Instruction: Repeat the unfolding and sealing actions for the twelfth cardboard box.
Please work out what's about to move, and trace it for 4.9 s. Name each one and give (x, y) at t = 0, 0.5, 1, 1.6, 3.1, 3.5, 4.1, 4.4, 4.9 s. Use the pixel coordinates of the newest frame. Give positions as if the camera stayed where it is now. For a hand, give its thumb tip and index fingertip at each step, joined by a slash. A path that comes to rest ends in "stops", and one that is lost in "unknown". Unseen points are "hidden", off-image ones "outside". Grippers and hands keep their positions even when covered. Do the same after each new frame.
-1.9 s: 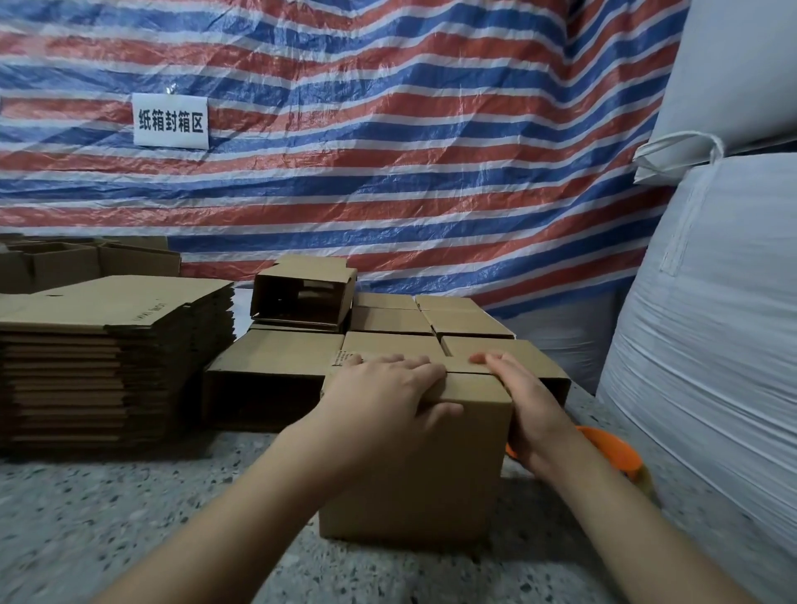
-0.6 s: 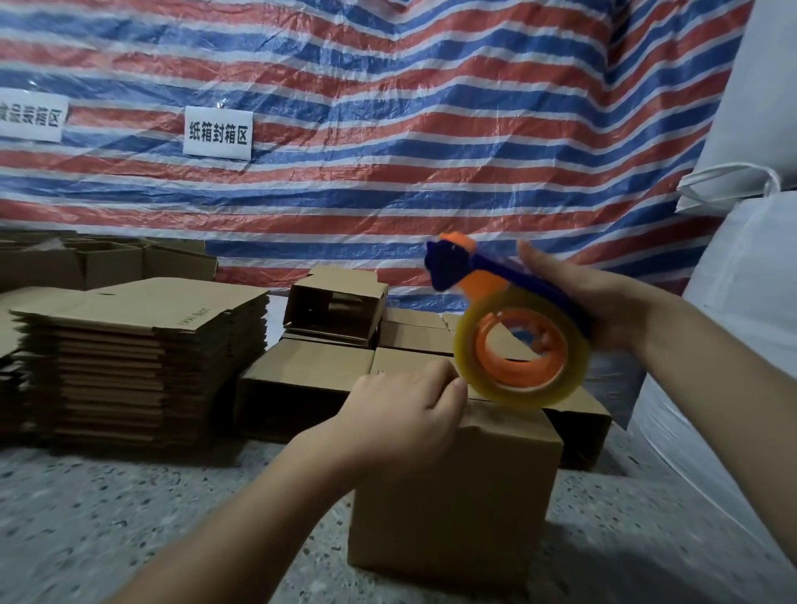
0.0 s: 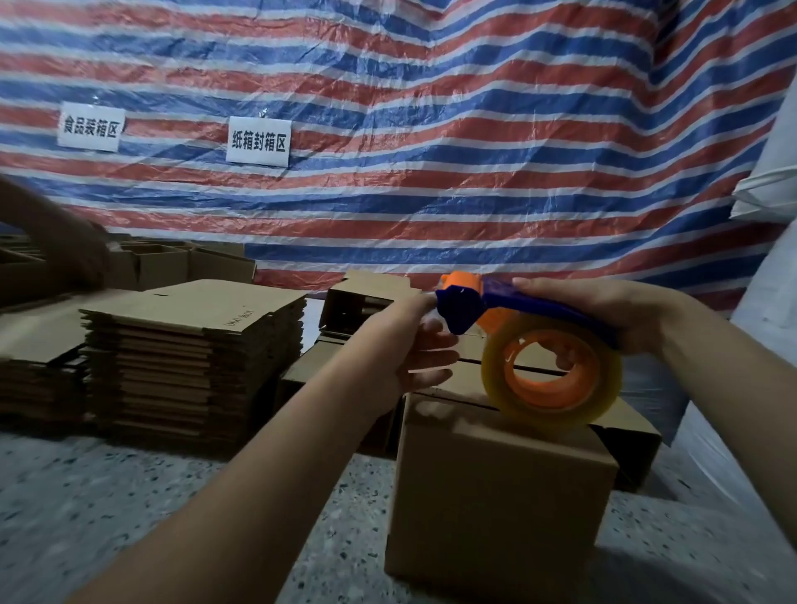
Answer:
brown cardboard box: (501, 483) (501, 483) (501, 483) (501, 483) (504, 494) (509, 506) (505, 505) (468, 471) (472, 477)
orange and blue tape dispenser: (538, 344) (559, 354) (583, 369) (567, 370) (668, 381) (688, 414) (793, 436) outside outside
left hand: (442, 300)/(450, 333) (417, 339)/(426, 339) (392, 361)/(394, 382) (408, 396)/(402, 430) (478, 410)/(452, 375) (547, 453)/(490, 392) (560, 467)/(508, 408) (645, 496)/(575, 417) (645, 489)/(592, 407)
right hand: (514, 289)/(509, 319) (519, 294)/(521, 327) (514, 327)/(530, 347) (502, 325)/(527, 345) (575, 346)/(591, 363) (587, 363)/(605, 383) (657, 386)/(668, 406) (664, 387)/(682, 417) (718, 422)/(765, 441)

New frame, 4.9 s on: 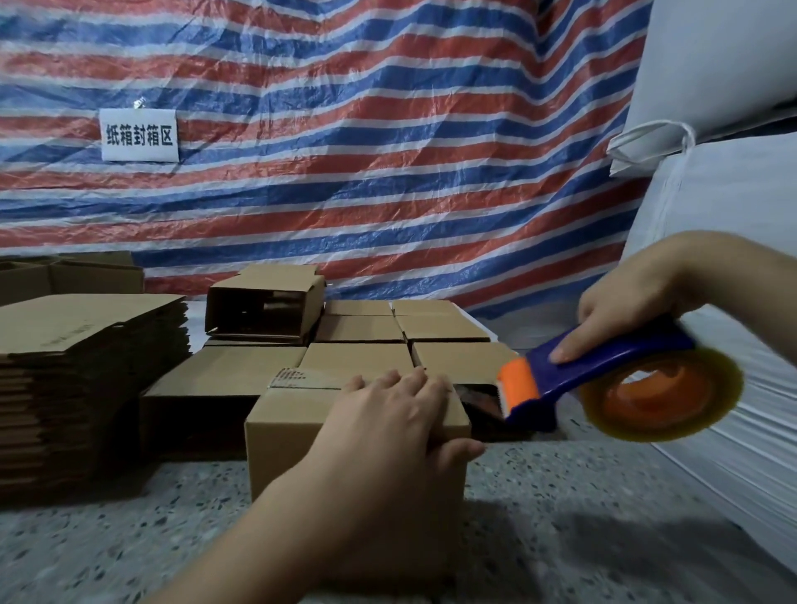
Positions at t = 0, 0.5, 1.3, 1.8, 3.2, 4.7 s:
brown cardboard box: (342, 463) (344, 461) (343, 461) (343, 462) (344, 503) (222, 332)
orange and blue tape dispenser: (629, 382) (532, 441) (566, 485) stops
left hand: (481, 443)/(452, 371) (478, 442)/(463, 373) (478, 441)/(457, 386) (476, 439)/(459, 376) (216, 438)/(235, 457) (151, 273)/(161, 281)
right hand: (551, 365)/(599, 375) (495, 433)/(542, 441) (468, 399)/(473, 427) (455, 423)/(435, 437) (432, 459)/(429, 478) (312, 282)/(310, 308)

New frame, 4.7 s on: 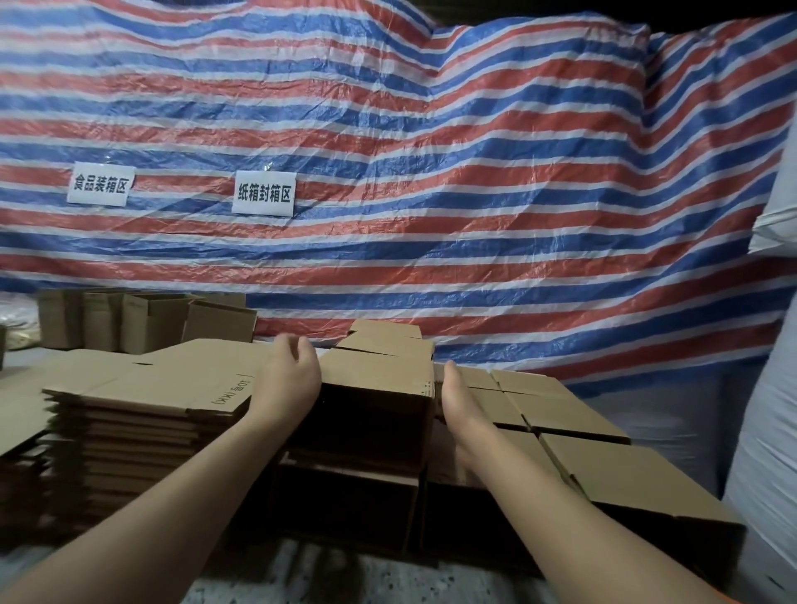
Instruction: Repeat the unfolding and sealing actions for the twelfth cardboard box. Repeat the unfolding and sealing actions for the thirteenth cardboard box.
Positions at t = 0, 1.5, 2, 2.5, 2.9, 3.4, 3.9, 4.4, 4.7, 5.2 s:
brown cardboard box: (364, 405) (400, 443) stops
brown cardboard box: (174, 374) (487, 318) (543, 485) outside (523, 602) outside outside outside outside outside
left hand: (304, 335)/(309, 343) (441, 120)/(445, 171) (433, 304)/(426, 332) (429, 433)/(429, 458) (450, 443)/(447, 457) (459, 446)/(459, 472) (468, 458)/(493, 455) (444, 448)/(527, 505) (451, 447)/(512, 492) (496, 510)/(482, 484)
right hand: (450, 357)/(435, 380) (702, 162)/(601, 215) (722, 328)/(669, 382) (665, 459)/(635, 491) (663, 453)/(639, 483) (665, 453)/(627, 483) (699, 484)/(632, 503) (677, 474)/(642, 514) (705, 492)/(649, 535) (676, 502)/(620, 531)

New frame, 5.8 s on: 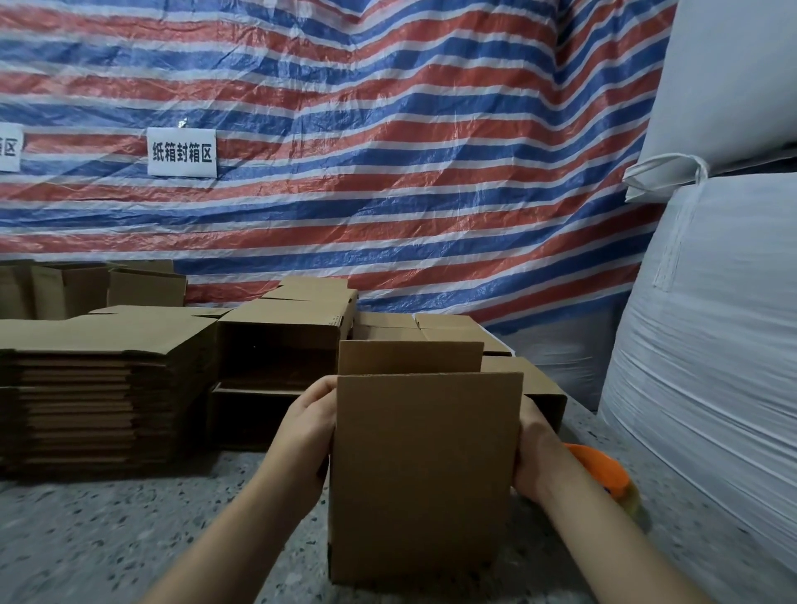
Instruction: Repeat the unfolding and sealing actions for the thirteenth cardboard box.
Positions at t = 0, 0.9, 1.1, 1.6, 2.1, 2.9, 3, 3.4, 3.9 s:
orange and blue tape dispenser: (595, 478) (595, 478) (595, 478) (595, 478) (595, 478) (595, 478) (595, 478) (561, 477) (540, 343)
brown cardboard box: (425, 461) (421, 471) (421, 472) (423, 471) (424, 474) stops
left hand: (364, 393)/(371, 391) (356, 391)/(372, 395) (355, 391)/(366, 381) (360, 383)/(349, 345) (358, 387)/(356, 384) (460, 417)/(450, 377) stops
right hand: (490, 389)/(482, 419) (490, 377)/(457, 394) (507, 362)/(458, 380) (482, 384)/(463, 359) (488, 384)/(469, 388) (493, 371)/(466, 379) (518, 367)/(493, 376) (518, 461)/(558, 483) (543, 297)/(548, 342)

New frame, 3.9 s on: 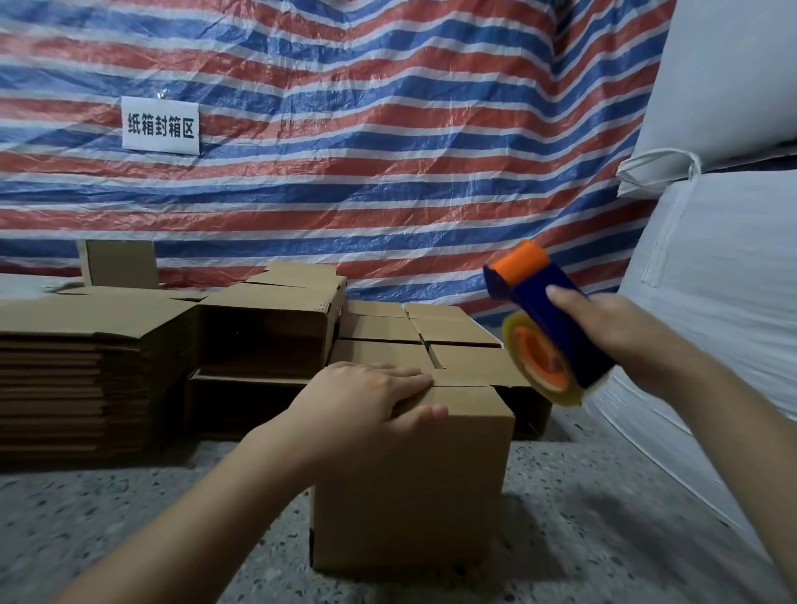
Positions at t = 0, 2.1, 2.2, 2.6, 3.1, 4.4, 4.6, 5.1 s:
orange and blue tape dispenser: (550, 326) (501, 337) (495, 334) (477, 333) (474, 335) stops
right hand: (540, 285)/(543, 332) (446, 300)/(459, 311) (444, 305)/(470, 321) (417, 315)/(453, 324) (413, 318)/(450, 329) (412, 321)/(445, 334) stops

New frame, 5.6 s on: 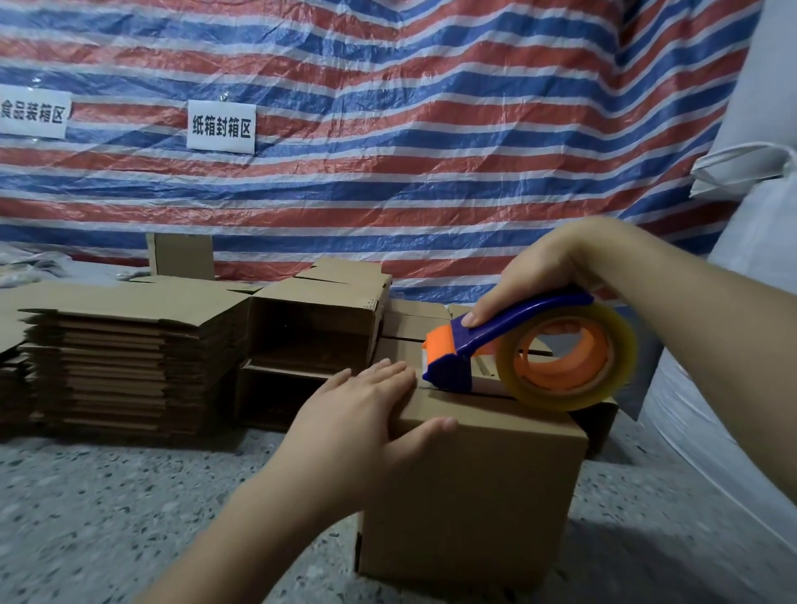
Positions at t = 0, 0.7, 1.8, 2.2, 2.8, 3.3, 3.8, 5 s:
orange and blue tape dispenser: (543, 346) (641, 372) (701, 391) (756, 398) (632, 470) (683, 502) stops
brown cardboard box: (468, 478) (473, 480) (452, 474) (449, 471) (443, 466) (443, 466) (445, 468) (460, 473)
left hand: (457, 421)/(428, 352) (502, 439)/(425, 419) (583, 458)/(533, 373) (586, 454)/(554, 383) (588, 448)/(566, 393) (585, 448)/(565, 393) (584, 447)/(567, 385) (376, 418)/(340, 395)
right hand: (469, 326)/(503, 337) (540, 352)/(577, 365) (591, 361)/(625, 380) (656, 362)/(678, 390) (562, 463)/(608, 473) (579, 377)/(558, 443) (553, 391)/(520, 410) (520, 459)/(523, 420)

